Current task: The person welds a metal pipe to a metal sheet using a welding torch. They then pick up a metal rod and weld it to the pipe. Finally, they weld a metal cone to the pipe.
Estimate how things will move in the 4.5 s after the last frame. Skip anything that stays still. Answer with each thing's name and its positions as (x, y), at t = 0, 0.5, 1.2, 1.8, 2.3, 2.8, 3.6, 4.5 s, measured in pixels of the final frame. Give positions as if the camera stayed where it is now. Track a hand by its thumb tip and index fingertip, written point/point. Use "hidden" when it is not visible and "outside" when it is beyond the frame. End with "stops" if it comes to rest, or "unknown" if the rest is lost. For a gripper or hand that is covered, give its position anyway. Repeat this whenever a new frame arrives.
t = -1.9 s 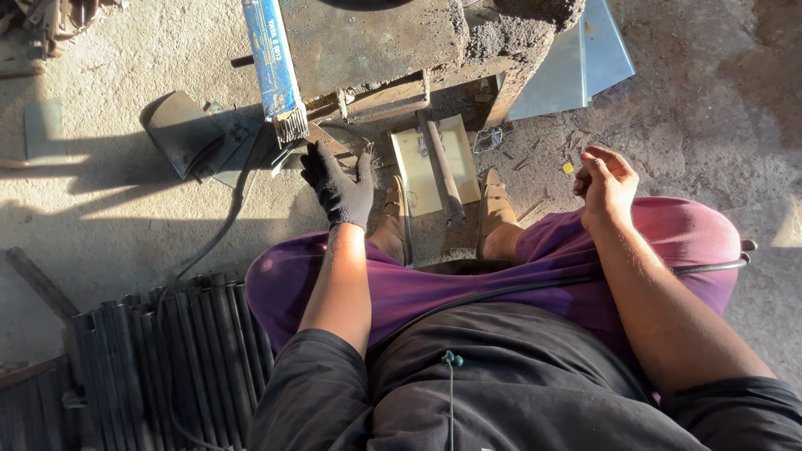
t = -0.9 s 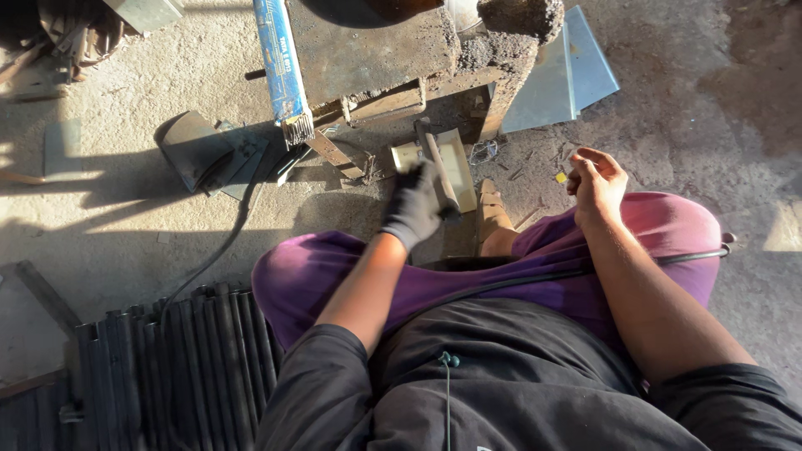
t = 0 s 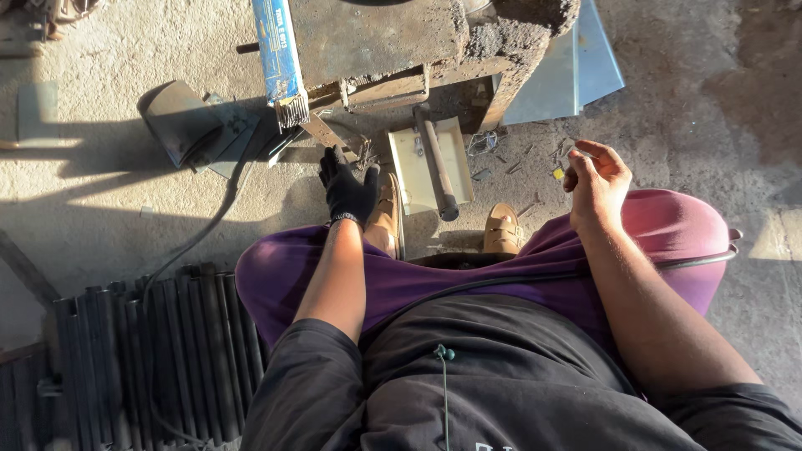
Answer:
left hand: (376, 168)/(333, 144) (408, 202)/(392, 177) (451, 217)/(462, 199) (443, 215)/(455, 200) (409, 192)/(388, 166) (415, 196)/(403, 160) (413, 191)/(399, 156) (458, 168)/(462, 165)
right hand: (575, 152)/(575, 144) (564, 150)/(565, 138) (573, 150)/(575, 142) (579, 154)/(583, 145) (581, 156)/(582, 146) (581, 156)/(583, 147) (581, 157)/(583, 148) (612, 168)/(617, 159)

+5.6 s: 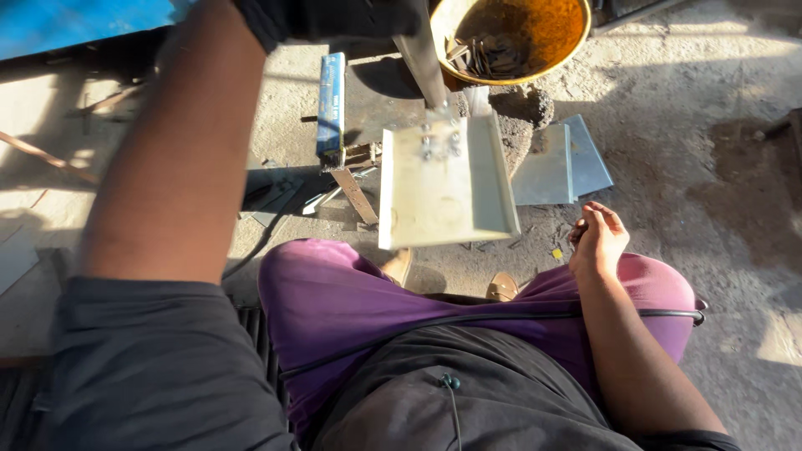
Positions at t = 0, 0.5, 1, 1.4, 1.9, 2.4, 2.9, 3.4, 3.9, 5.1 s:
metal dustpan tray with pipe handle: (406, 166) (388, 125) (388, 115) (393, 117) (401, 126) (400, 129) (411, 124) stops
small flat metal strip: hidden hidden hidden hidden hidden hidden hidden (489, 48) (428, 151) (370, 135)
right hand: (588, 209)/(588, 205) (573, 207)/(574, 204) (564, 206)/(564, 203) (556, 211)/(557, 206) (538, 200)/(538, 196) (475, 71)/(478, 64) (484, 62)/(482, 58) (487, 57)/(490, 51) (449, 151)/(452, 141) (708, 209)/(700, 203)

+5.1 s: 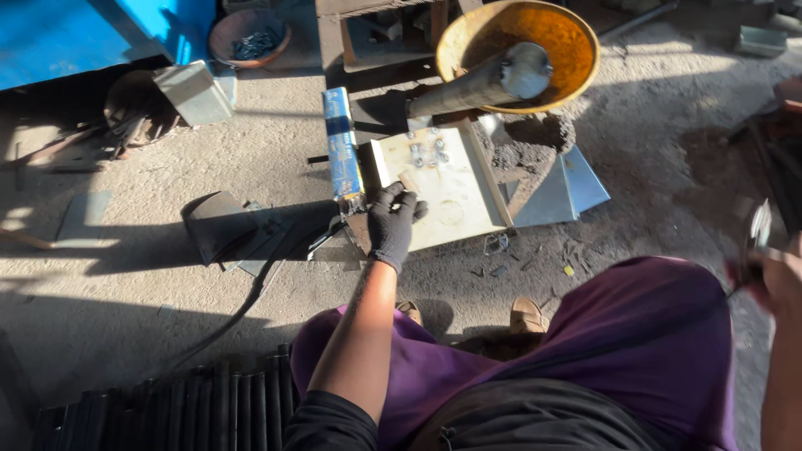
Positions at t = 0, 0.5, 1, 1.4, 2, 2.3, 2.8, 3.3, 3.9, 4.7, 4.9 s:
small flat metal strip: (407, 184) (399, 189) (404, 173) (406, 146) (411, 144) (410, 144) (412, 145) (409, 147) hidden hidden hidden
welding electrode holder with black cable: (754, 248) (582, 118) (507, 151) (512, 166) (503, 188) (498, 193) (494, 193) (477, 190) (480, 187) (485, 182) (487, 168)
left hand: (411, 195)/(407, 188) (406, 196)/(405, 193) (417, 181)/(414, 181) (417, 148)/(414, 155) (425, 148)/(419, 156) (423, 148)/(420, 155) (425, 151)/(419, 158) (418, 152)/(416, 155) (418, 150)/(412, 155) (416, 149)/(415, 150) (410, 150)/(409, 152)
right hand: (744, 236)/(733, 230) (617, 99)/(579, 108) (531, 120)/(498, 142) (525, 130)/(507, 149) (511, 150)/(489, 165) (499, 155)/(489, 162) (498, 149)/(483, 158) (478, 156)/(466, 166) (482, 155)/(471, 161) (490, 182)/(489, 179) (486, 174)/(490, 163)

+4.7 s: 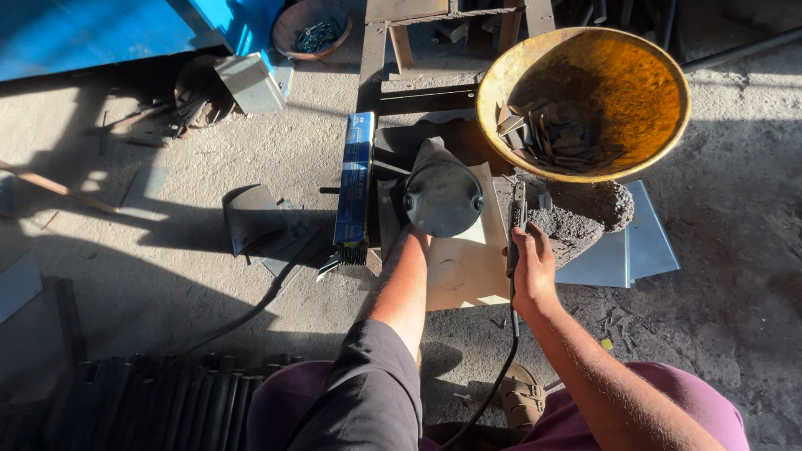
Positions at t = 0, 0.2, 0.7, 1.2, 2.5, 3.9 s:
welding electrode holder with black cable: (516, 228) (519, 216) (514, 250) hidden (478, 217) (469, 186)
right hand: (520, 233)/(524, 223) (514, 225)/(526, 209) (520, 208)/(505, 218) (504, 201)/(493, 203) (490, 198)/(476, 207) (482, 193)/(466, 194)

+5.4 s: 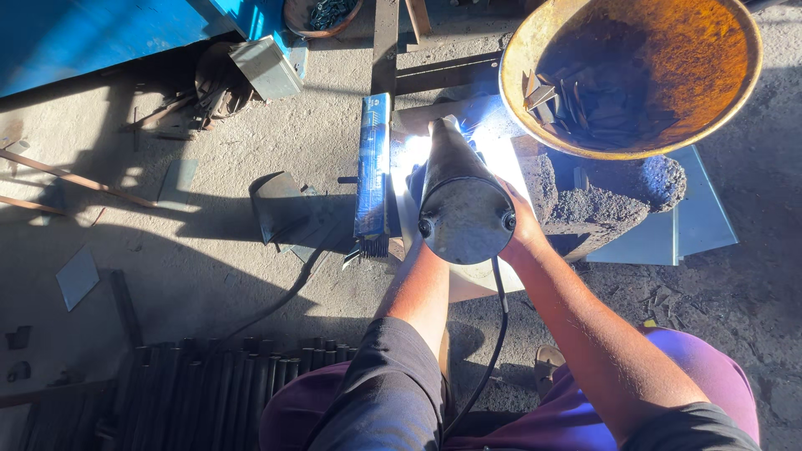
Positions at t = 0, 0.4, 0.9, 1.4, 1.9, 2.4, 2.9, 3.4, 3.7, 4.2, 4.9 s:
welding electrode holder with black cable: hidden hidden hidden (486, 164) (504, 190) (521, 213) (525, 197) (526, 192) (531, 202) (517, 244) (495, 228)
left hand: (453, 168)/(459, 159) (448, 167)/(461, 157) (430, 163)/(445, 154) (452, 162)/(463, 160) (444, 167)/(443, 173) (432, 162)/(430, 163) (426, 147)/(429, 152) (438, 156)/(443, 163) (441, 157)/(445, 165) (436, 151)/(435, 159) (437, 155)/(435, 157)
right hand: (496, 182)/(480, 174) (494, 182)/(477, 176) (509, 177)/(486, 172) (504, 169)/(475, 176) (520, 185)/(507, 184) (522, 204)/(526, 195) (523, 215)/(538, 191) (522, 210)/(537, 186) (518, 208)/(534, 183) (522, 195)/(511, 196) (489, 174)/(476, 179)

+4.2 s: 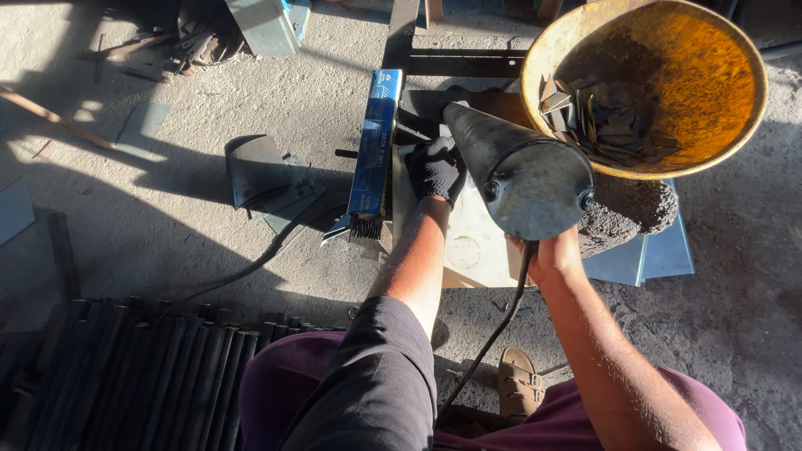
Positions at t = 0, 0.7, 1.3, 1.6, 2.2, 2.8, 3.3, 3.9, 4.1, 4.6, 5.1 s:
welding electrode holder with black cable: (529, 247) (510, 228) (494, 212) (491, 213) (491, 211) (509, 209) (527, 207) (567, 208) (569, 192) (561, 192) (560, 194)
left hand: (463, 143)/(459, 151) (461, 148)/(458, 150) (463, 144)/(460, 152) (464, 143)/(460, 153) (460, 143)/(459, 150) (464, 144)/(461, 146) (458, 140)/(456, 146) (425, 125)/(416, 120) (445, 130)/(427, 98) (466, 161)/(426, 129) (457, 167)/(424, 135)
right hand: (545, 200)/(531, 200) (514, 174)/(499, 177) (507, 177)/(489, 181) (506, 180)/(486, 182) (508, 180)/(486, 181) (522, 173)/(508, 177) (537, 176)/(524, 179) (592, 183)/(567, 186) (593, 180)/(568, 184) (581, 184)/(562, 189) (576, 189)/(559, 185)

